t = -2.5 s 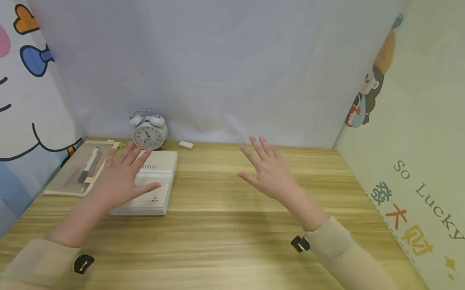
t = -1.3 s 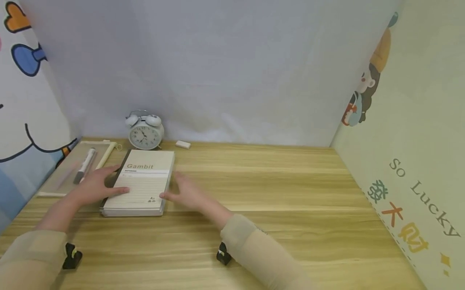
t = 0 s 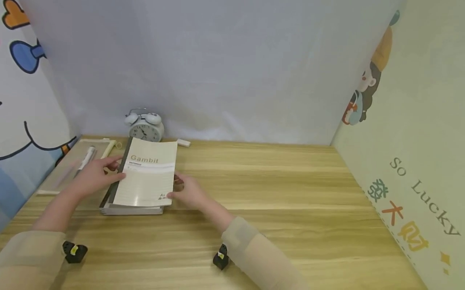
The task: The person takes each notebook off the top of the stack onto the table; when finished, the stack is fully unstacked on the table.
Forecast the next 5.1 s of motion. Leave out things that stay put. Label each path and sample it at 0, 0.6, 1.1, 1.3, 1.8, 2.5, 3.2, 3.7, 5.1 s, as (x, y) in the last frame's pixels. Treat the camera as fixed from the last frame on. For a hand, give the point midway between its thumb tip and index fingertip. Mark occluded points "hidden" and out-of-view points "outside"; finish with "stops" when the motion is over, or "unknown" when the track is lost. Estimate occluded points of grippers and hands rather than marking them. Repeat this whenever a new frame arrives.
cream Gambit notebook: (146, 172) (171, 162) (194, 166) (199, 173) (203, 180) (201, 184) stops
left hand: (130, 163) (149, 157) (174, 166) (180, 172) (186, 181) (185, 186) (166, 173) (136, 170) (127, 175)
right hand: (170, 180) (195, 167) (212, 171) (215, 178) (217, 184) (216, 188) (202, 177) (180, 174) (164, 182)

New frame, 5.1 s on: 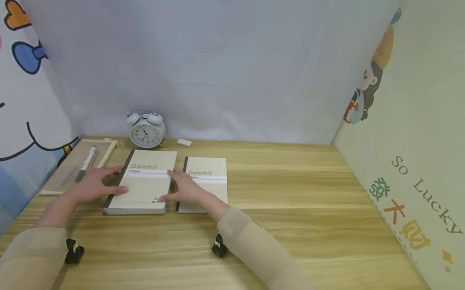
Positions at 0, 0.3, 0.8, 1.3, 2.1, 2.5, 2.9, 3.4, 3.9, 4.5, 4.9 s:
cream Gambit notebook: (143, 178) (145, 175) (152, 170) (166, 155) (207, 144) (229, 146) (246, 153) (257, 171) (256, 180) (255, 184) (255, 184)
left hand: (129, 175) (132, 174) (135, 168) (145, 154) (181, 145) (204, 146) (222, 152) (234, 168) (234, 177) (234, 181) (233, 177)
right hand: (166, 181) (168, 179) (174, 169) (188, 157) (227, 148) (248, 151) (261, 157) (268, 170) (266, 179) stops

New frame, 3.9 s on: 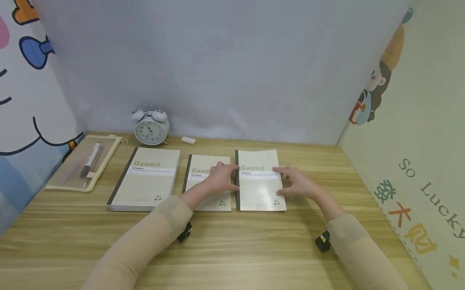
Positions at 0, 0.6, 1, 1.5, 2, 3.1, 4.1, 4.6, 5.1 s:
cream Gambit notebook: (147, 177) (147, 177) (147, 177) (147, 177) (147, 177) (147, 177) (149, 177) (152, 174) (159, 169)
left hand: (237, 176) (237, 180) (236, 176) (223, 165) (192, 159) (136, 169) (135, 173) (135, 169) (139, 162)
right hand: (269, 178) (268, 183) (267, 180) (257, 170) (236, 159) (177, 174) (168, 184) (169, 184) (180, 175)

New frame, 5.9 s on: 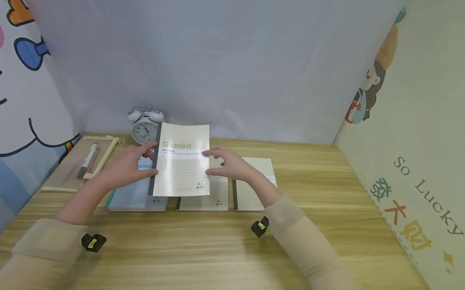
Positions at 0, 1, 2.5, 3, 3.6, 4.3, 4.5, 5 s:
cream Gambit notebook: (181, 160) (245, 148) (301, 171) (305, 179) (303, 184) stops
left hand: (160, 156) (217, 149) (276, 170) (280, 178) (279, 183) (275, 179) (273, 175) (253, 163)
right hand: (204, 161) (261, 149) (309, 166) (312, 175) (310, 183) (312, 175) (309, 169) (293, 155)

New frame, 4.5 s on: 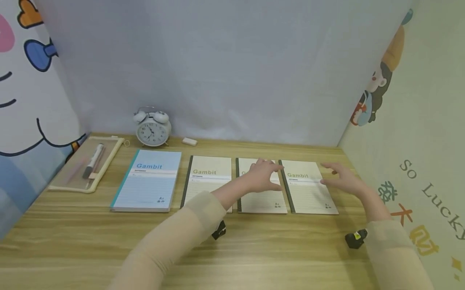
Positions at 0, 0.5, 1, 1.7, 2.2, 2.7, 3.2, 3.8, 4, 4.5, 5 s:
left hand: (277, 176) (257, 164) (223, 153) (157, 155) (138, 164) (133, 169) (136, 170) (136, 165) (136, 162) (137, 156) (131, 164)
right hand: (313, 170) (298, 157) (271, 146) (219, 157) (185, 173) (168, 177) (169, 179) (170, 179) (172, 177) (172, 172) (169, 176)

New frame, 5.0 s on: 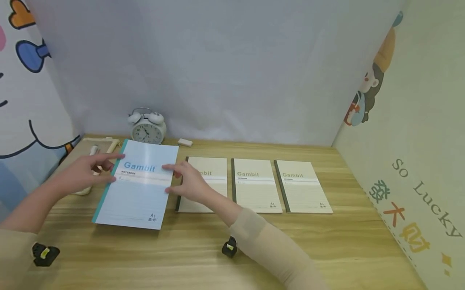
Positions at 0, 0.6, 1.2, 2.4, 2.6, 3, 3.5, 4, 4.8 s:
blue Gambit notebook: (138, 183) (121, 219) (118, 254) stops
left hand: (125, 166) (114, 192) (108, 230) (119, 208) (120, 194) (128, 176) (131, 165) (132, 168) (134, 169)
right hand: (164, 177) (155, 207) (152, 241) (156, 221) (160, 209) (166, 191) (165, 177) (166, 173) (167, 177)

